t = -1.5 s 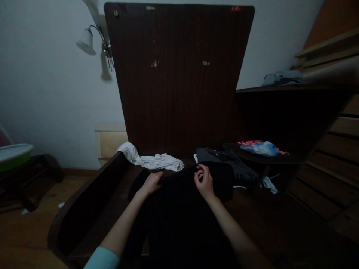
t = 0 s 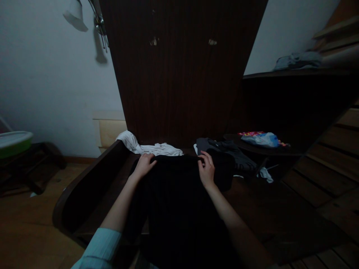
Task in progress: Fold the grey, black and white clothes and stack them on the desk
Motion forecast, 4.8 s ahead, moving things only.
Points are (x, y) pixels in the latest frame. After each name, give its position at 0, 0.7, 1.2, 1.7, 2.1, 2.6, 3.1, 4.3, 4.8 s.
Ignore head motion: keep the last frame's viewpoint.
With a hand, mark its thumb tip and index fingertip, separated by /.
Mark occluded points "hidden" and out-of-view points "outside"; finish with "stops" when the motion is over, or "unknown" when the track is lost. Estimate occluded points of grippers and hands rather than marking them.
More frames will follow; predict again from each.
black shirt: (181, 208) (181, 209) (183, 212) (183, 213) (183, 214) (181, 217) (179, 224) (172, 216) (171, 214)
left hand: (156, 162)/(156, 161) (156, 158)/(156, 162) (160, 168)/(159, 169) (154, 176)/(158, 173) (153, 173)/(158, 172) (157, 167)/(159, 165) (161, 175)/(163, 177) (134, 160)/(136, 160) (136, 163)/(137, 162)
right hand: (200, 160)/(197, 158) (213, 160)/(214, 158) (217, 160)/(217, 156) (218, 160)/(218, 157) (217, 160)/(218, 156) (191, 166)/(189, 166) (190, 175)/(191, 175) (191, 159)/(189, 156) (186, 168)/(185, 159)

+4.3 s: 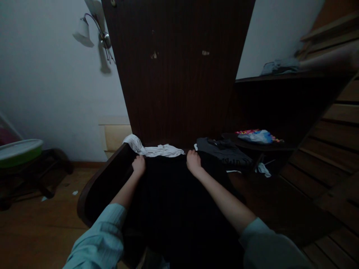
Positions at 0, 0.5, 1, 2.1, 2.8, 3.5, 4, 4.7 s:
black shirt: (177, 209) (176, 208) (174, 207) (177, 205) (182, 213) (185, 212) (189, 198) (192, 205)
left hand: (141, 161)/(142, 161) (142, 163)/(143, 162) (146, 163)/(144, 162) (142, 180)/(141, 177) (138, 188)/(141, 180) (136, 182)/(140, 174) (131, 153)/(136, 145) (172, 190)/(169, 178)
right hand: (192, 157)/(190, 155) (188, 166)/(187, 158) (186, 166)/(183, 162) (175, 173)/(177, 163) (187, 177)/(189, 168) (230, 173)/(229, 175) (251, 142)/(251, 140) (190, 184)/(185, 175)

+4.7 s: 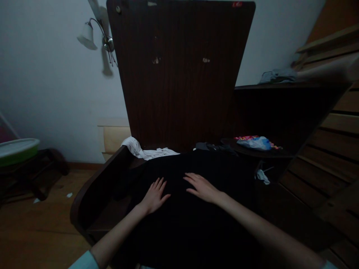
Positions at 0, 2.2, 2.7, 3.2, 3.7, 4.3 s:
black shirt: (190, 211) (194, 205) (197, 206) (198, 207) (198, 211) (199, 212)
right hand: (188, 189)/(184, 179) (166, 183)/(164, 177) (173, 171)/(174, 172) (173, 177)/(174, 175) (186, 186)/(181, 188) (169, 204)/(167, 206)

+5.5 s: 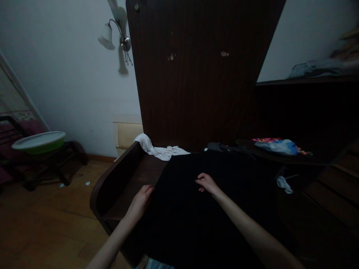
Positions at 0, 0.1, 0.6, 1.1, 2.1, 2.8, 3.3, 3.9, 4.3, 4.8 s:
black shirt: (212, 212) (212, 213) (212, 214) (210, 215) (202, 209) (198, 213) (193, 210) (186, 212) stops
left hand: (149, 197)/(156, 192) (150, 197)/(158, 193) (149, 198)/(159, 192) (162, 183)/(157, 184) (149, 183)/(145, 181) (153, 173)/(148, 174) (158, 164)/(156, 163) (152, 169)/(155, 168) (147, 162)/(151, 162) (155, 165)/(155, 163)
right hand: (196, 181)/(198, 179) (197, 181)/(199, 179) (197, 187)/(197, 183) (197, 187)/(196, 182) (156, 173)/(160, 165) (224, 155)/(222, 152) (245, 162)/(245, 161) (225, 157)/(226, 155) stops

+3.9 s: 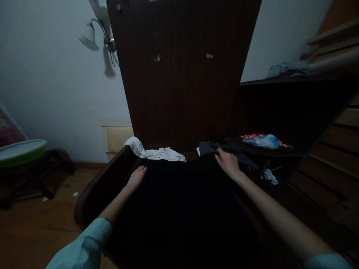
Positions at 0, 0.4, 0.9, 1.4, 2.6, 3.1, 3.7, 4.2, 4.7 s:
black shirt: (181, 214) (180, 213) (181, 213) (178, 210) (173, 209) stops
left hand: (144, 173)/(147, 172) (139, 166)/(143, 166) (147, 169)/(147, 167) (190, 160)/(192, 152) (194, 160)/(198, 165) (197, 161)/(198, 161) (195, 160)/(195, 160) (195, 165)/(194, 165) (196, 164)/(193, 165)
right hand: (216, 155)/(216, 153) (215, 154)/(216, 152) (214, 153)/(219, 153) (213, 152)/(217, 153) (223, 169)/(221, 173) (229, 216)/(224, 208) (219, 207)/(217, 208) (226, 201)/(222, 199) (233, 199)/(221, 184)

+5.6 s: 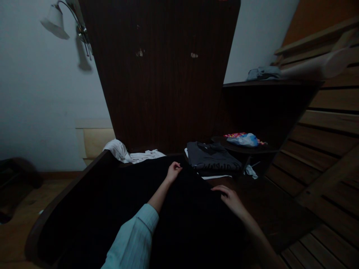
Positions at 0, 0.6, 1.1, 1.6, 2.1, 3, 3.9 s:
black shirt: (160, 217) (163, 216) (162, 218) (163, 215) (163, 215) (166, 221) (162, 227)
left hand: (182, 168)/(179, 167) (181, 169)/(183, 167) (181, 174)/(184, 171) (185, 166)/(188, 165) (189, 168)/(190, 164) (186, 172)/(190, 164) (175, 176)/(183, 174)
right hand: (220, 196)/(211, 192) (220, 196)/(211, 192) (224, 205)/(214, 200) (228, 196)/(218, 198) (222, 201)/(218, 202) (221, 202)/(217, 203) (220, 203)/(219, 194)

